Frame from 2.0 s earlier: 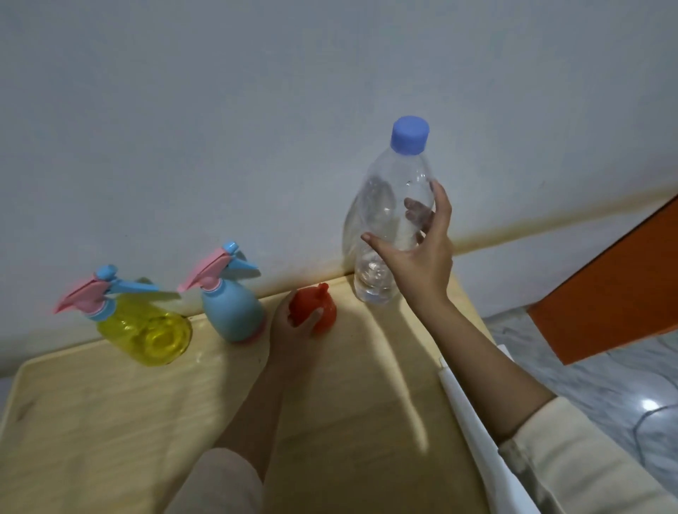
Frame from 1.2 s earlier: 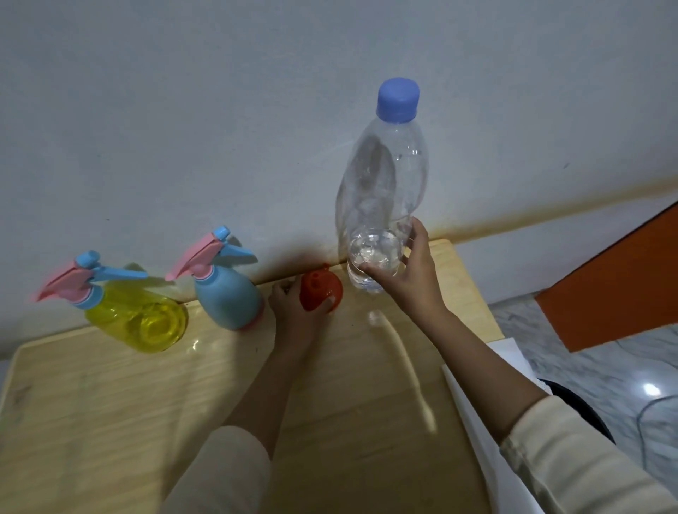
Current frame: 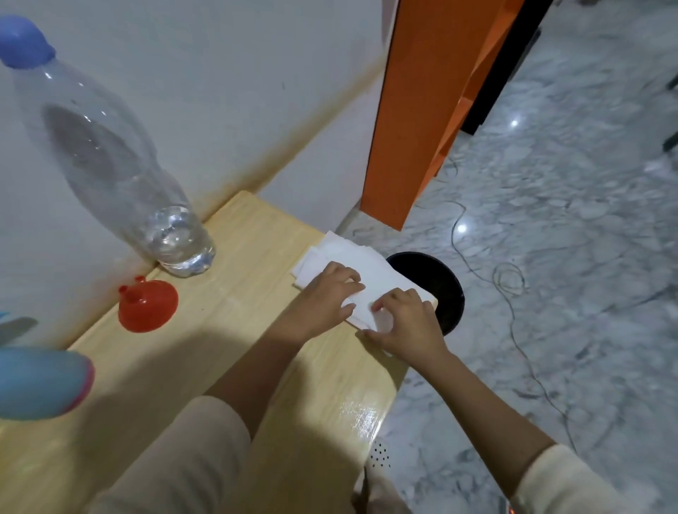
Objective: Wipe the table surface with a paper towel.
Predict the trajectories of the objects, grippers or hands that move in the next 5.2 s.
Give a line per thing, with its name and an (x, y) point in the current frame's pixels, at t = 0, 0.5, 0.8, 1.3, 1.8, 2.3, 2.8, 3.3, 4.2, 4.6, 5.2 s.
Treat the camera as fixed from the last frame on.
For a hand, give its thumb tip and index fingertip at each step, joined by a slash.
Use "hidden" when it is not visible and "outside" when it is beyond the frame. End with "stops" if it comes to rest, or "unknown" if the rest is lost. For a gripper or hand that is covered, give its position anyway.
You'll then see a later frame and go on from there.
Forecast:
white paper towel sheet: (362, 282) (377, 289) (391, 279) (268, 260) (264, 400) (246, 382) (214, 355) (200, 359) (158, 417) (120, 468) outside
left hand: (352, 298)/(364, 278) (358, 291)/(363, 291) (359, 250)/(358, 248) (244, 282)/(246, 278) (276, 441)/(268, 433) (176, 467)/(130, 454) (174, 460)/(128, 447) (177, 458)/(127, 449) outside outside outside
right hand: (360, 325)/(372, 301) (390, 313)/(388, 313) (418, 267)/(413, 265) (324, 252)/(312, 255) (298, 389)/(292, 370) (209, 391)/(232, 327) (175, 365)/(191, 309) (162, 366)/(163, 321) (150, 425)/(137, 385) (103, 500)/(113, 436) outside

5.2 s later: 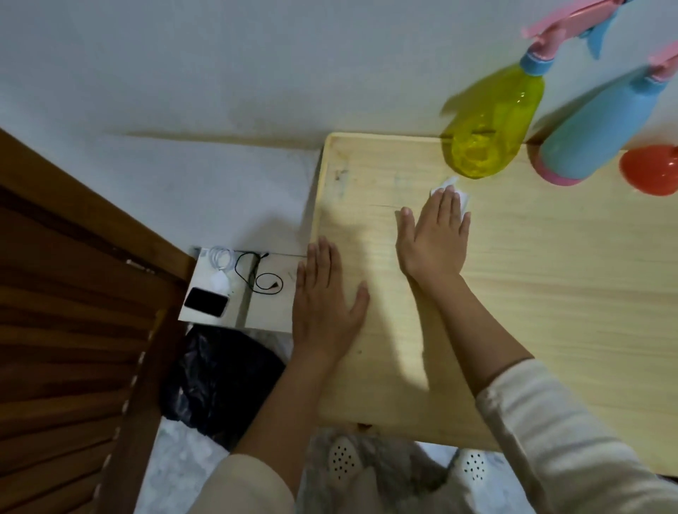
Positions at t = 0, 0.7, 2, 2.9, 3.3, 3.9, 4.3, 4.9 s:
white paper towel sheet: (447, 207) (380, 165) (496, 237) (364, 237) (494, 251) outside (581, 350) (454, 395)
left hand: (362, 282)/(329, 238) (361, 281)/(327, 240) (363, 286)/(327, 241) (345, 316)/(315, 279) (380, 321)/(344, 291) (415, 327)/(375, 301) (403, 358)/(372, 305) (375, 386)/(344, 339)
right hand: (409, 210)/(444, 190) (357, 180)/(370, 150) (469, 259)/(488, 227) (361, 264)/(351, 227) (481, 277)/(475, 240) outside (540, 365)/(573, 337) (447, 431)/(465, 374)

